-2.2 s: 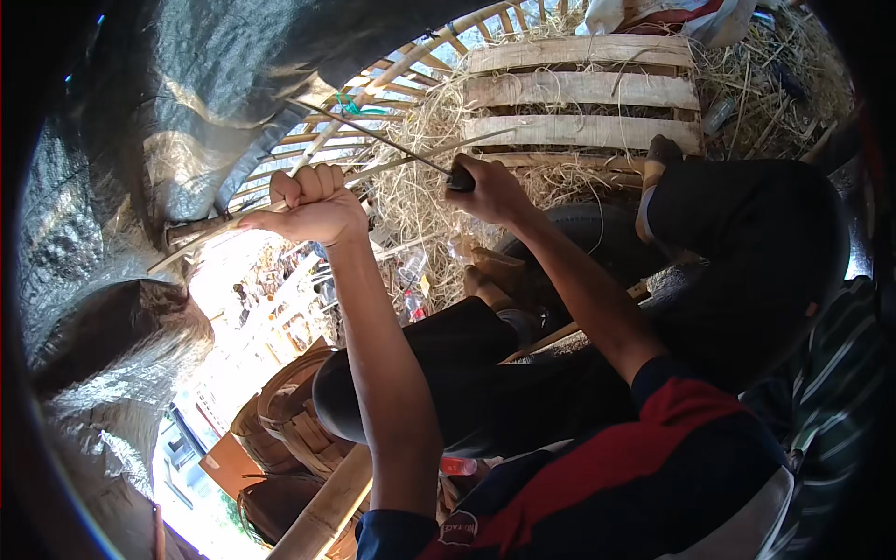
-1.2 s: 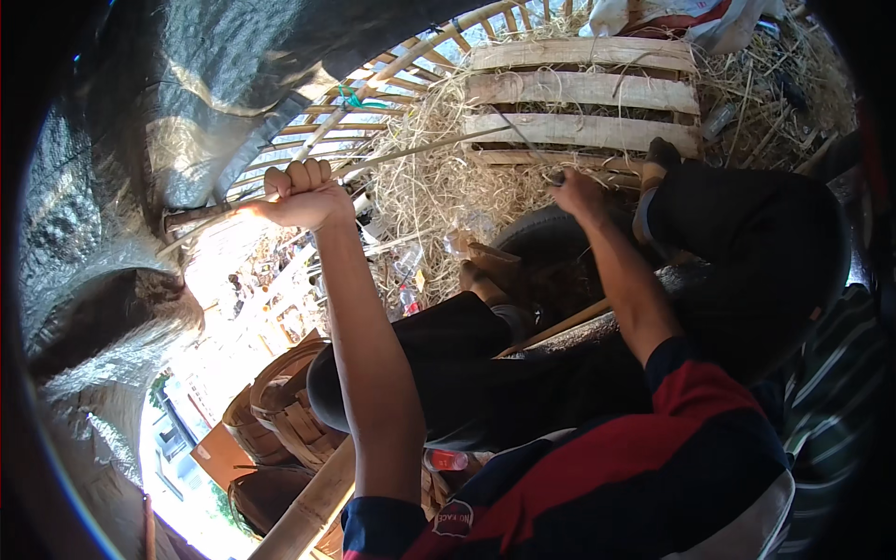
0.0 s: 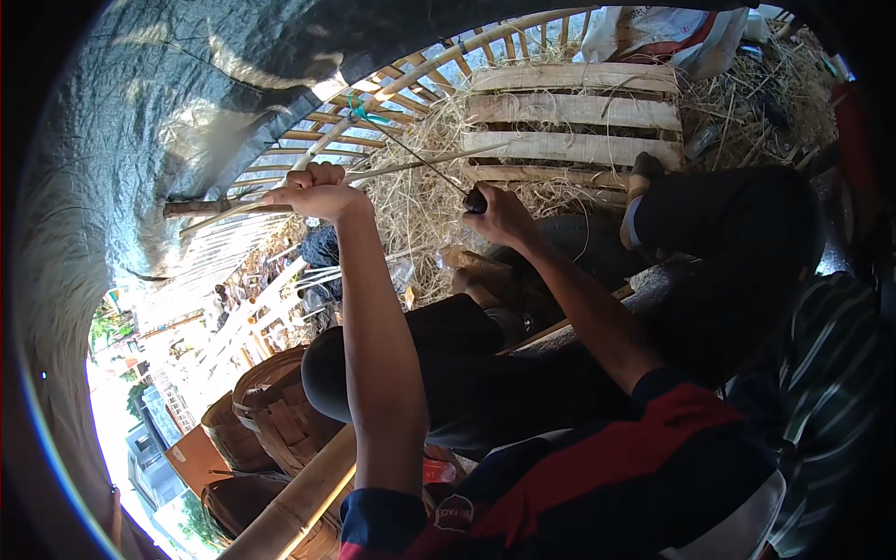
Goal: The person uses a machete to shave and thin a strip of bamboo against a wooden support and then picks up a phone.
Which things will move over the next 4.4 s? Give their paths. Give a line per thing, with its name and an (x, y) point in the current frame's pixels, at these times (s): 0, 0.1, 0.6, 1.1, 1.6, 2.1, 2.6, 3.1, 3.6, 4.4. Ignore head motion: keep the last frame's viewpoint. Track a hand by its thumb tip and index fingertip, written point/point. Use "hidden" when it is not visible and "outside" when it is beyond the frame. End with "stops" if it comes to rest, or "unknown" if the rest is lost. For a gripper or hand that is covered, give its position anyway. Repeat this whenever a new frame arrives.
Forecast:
machete with black handle: (433, 168) (439, 170) (485, 172) (502, 167) (521, 169) (526, 168) (533, 171) (528, 170) (516, 166) (529, 170)
long thin bamboo strip: (353, 176) (354, 177) (361, 155) (363, 164) (362, 166) (367, 161) (365, 142) (371, 145) (366, 154) (368, 143)
left hand: (260, 206)/(307, 190) (259, 208)/(306, 189) (259, 169)/(308, 150) (255, 172)/(291, 148) (257, 180)/(270, 178) (255, 177)/(301, 150) (258, 145)/(311, 139) (259, 141)/(310, 125) (254, 157)/(277, 145) (262, 150)/(312, 132)
right hand: (466, 216)/(479, 198) (472, 216)/(484, 200) (504, 216)/(518, 204) (519, 207)/(529, 195) (537, 210)/(545, 202) (539, 206)/(548, 195) (551, 208)/(557, 198) (544, 211)/(551, 199) (536, 205)/(544, 195) (549, 209)/(554, 195)

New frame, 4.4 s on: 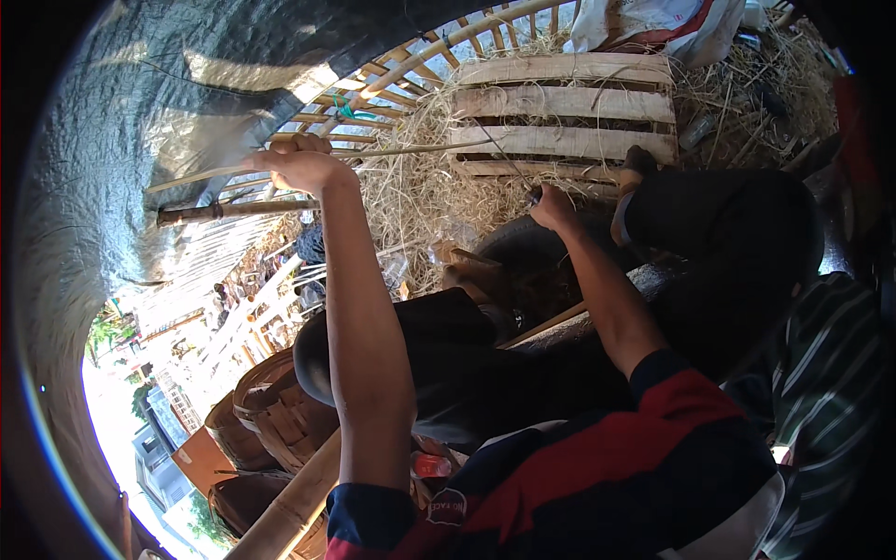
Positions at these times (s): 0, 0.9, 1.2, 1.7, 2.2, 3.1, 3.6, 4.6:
machete with black handle: (514, 167) (531, 169) (491, 165) (501, 170) (494, 170) (548, 209) (531, 54) (678, 18)
long thin bamboo strip: (342, 155) (343, 168) (339, 161) (343, 160) (344, 161) (354, 140) (225, 39) (426, 170)
left hand: (237, 172)/(285, 148) (240, 187)/(291, 170) (234, 175)/(286, 147) (235, 169)/(285, 151) (233, 168)/(283, 142) (278, 137)/(325, 131) (222, 57)/(265, 52) (353, 262)/(349, 259)
right hand: (535, 206)/(540, 190) (553, 202)/(556, 188) (517, 211)/(524, 195) (525, 216)/(530, 192) (510, 215)/(520, 199) (549, 239)/(557, 228) (561, 134)/(568, 46) outside/(673, 13)

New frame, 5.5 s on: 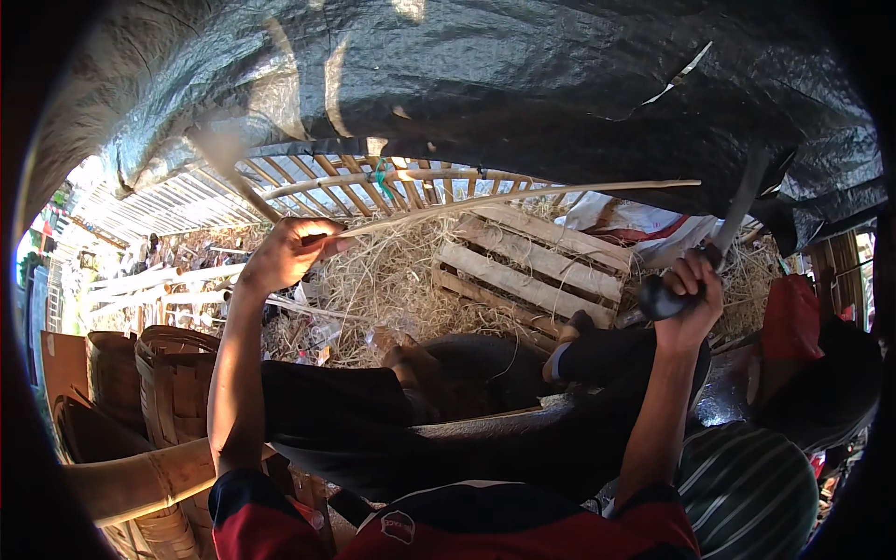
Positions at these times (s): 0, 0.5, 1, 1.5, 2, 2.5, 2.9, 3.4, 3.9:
machete with black handle: (728, 228) (627, 206) (648, 188) (653, 194) (581, 188) (537, 193) (540, 199) (666, 200) (709, 209)
long thin bamboo strip: (441, 209) (446, 197) (468, 208) (474, 201) (495, 225) (499, 232) (494, 228) (519, 263) (516, 260)
left hand: (339, 248)/(337, 243) (338, 231)/(346, 213) (360, 248)/(364, 228) (370, 247)/(376, 231) (398, 264)/(403, 243) (426, 272)/(426, 255) (433, 265)/(436, 248) (436, 299)/(448, 273) (389, 298)/(377, 303)
right hand: (711, 261)/(708, 258) (637, 234)/(622, 243) (642, 226)/(619, 254) (652, 224)/(625, 240) (589, 240)/(570, 265) (558, 246)/(543, 277) (561, 248)/(542, 273) (656, 222)/(629, 223) (712, 232)/(676, 223)

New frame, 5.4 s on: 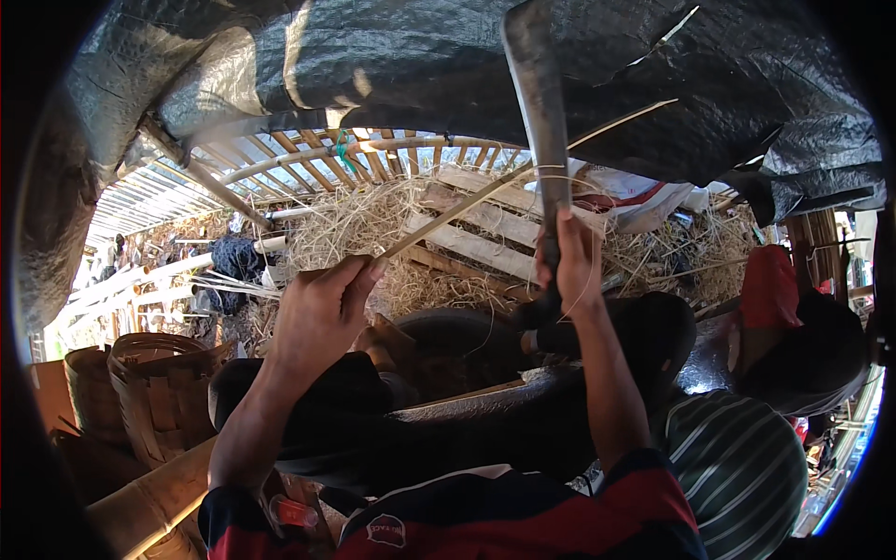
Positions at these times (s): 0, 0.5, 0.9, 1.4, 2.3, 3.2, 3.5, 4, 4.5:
machete with black handle: (552, 161) (593, 153) (587, 152) (528, 167) (530, 171) (539, 182) (506, 179) (422, 268) (404, 283)
long thin bamboo strip: (455, 211) (465, 214) (465, 218) (465, 214) (491, 240) (494, 246) (516, 225) (397, 153) (285, 171)
left hand: (372, 271)/(370, 269) (388, 269)/(379, 279) (402, 267)/(392, 280) (404, 259)/(402, 267) (418, 287)/(425, 290) (405, 302)/(395, 295) (422, 305)/(415, 292) (429, 157)/(401, 94) (312, 135)/(347, 148)
right hand: (565, 209)/(540, 241) (603, 186)/(569, 212) (592, 189)/(560, 218) (541, 215)/(516, 248) (549, 212)/(520, 243) (530, 230)/(525, 238) (511, 242)/(507, 237) (454, 285)/(453, 270) (459, 299)/(452, 272)

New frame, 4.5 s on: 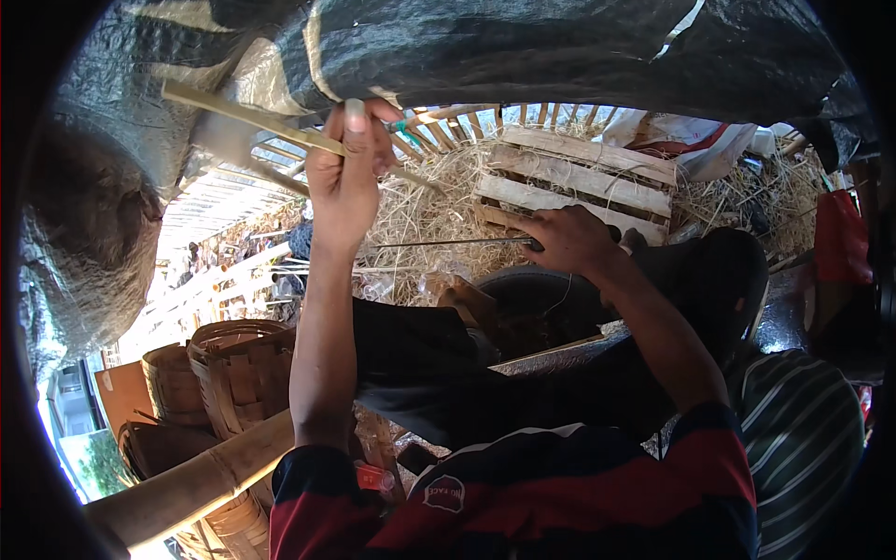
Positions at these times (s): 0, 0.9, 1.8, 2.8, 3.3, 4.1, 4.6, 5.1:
machete with black handle: (476, 241) (517, 182) (514, 204) (536, 180) (524, 199) (467, 166) (530, 122) (492, 176)
long thin bamboo strip: (336, 146) (394, 128) (394, 152) (412, 138) (403, 135) (408, 133) (406, 128) (416, 130)
left hand: (354, 110)/(391, 117) (358, 83)/(378, 126) (361, 115)/(388, 146) (356, 101)/(384, 126) (346, 101)/(375, 115) (349, 98)/(374, 104) (356, 89)/(383, 111) (370, 89)/(395, 109)
right hand: (531, 252)/(522, 226) (550, 222)/(562, 211) (530, 233)/(534, 216) (539, 220)/(550, 217) (541, 241)/(548, 227) (494, 212)/(500, 196) (517, 162)/(530, 151) (509, 216)/(510, 199)

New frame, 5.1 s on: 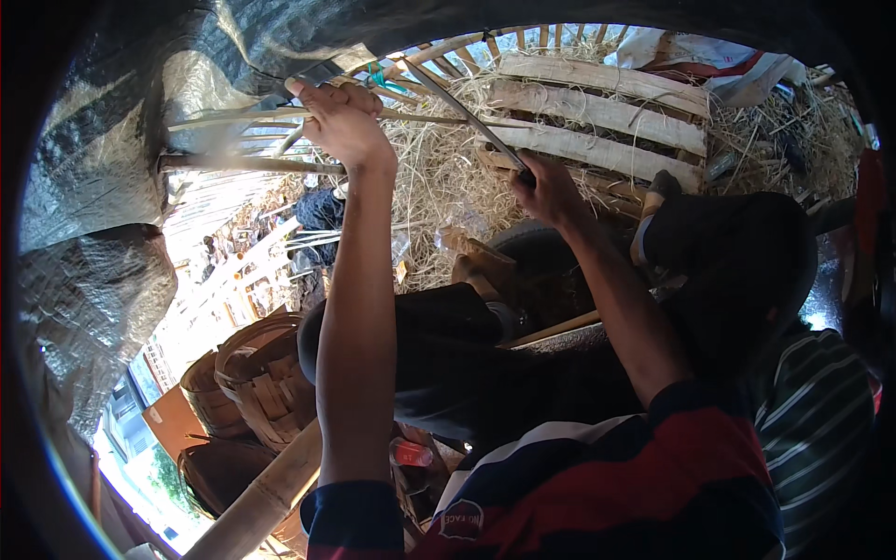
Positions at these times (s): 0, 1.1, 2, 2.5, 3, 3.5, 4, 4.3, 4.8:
machete with black handle: (486, 133) (500, 129) (533, 140) (552, 164) (546, 168) (547, 166) (557, 172) (566, 174) (545, 140)
long thin bamboo strip: (367, 113) (369, 116) (386, 115) (386, 112) (387, 110) (374, 75) (384, 85) (381, 79) (396, 88)
left hand: (289, 84)/(333, 94) (279, 102)/(332, 110) (277, 101)/(330, 114) (274, 103)/(325, 110) (259, 117)/(312, 120) (257, 105)/(334, 70) (290, 86)/(368, 86) (326, 70)/(397, 53) (300, 36)/(349, 29)
right hand: (513, 179)/(513, 157) (523, 176)/(529, 163) (548, 178)/(558, 164) (560, 194)/(568, 187) (539, 191)/(541, 193) (538, 192)/(544, 198) (555, 200)/(565, 201) (564, 200)/(573, 204) (540, 175)/(547, 183)

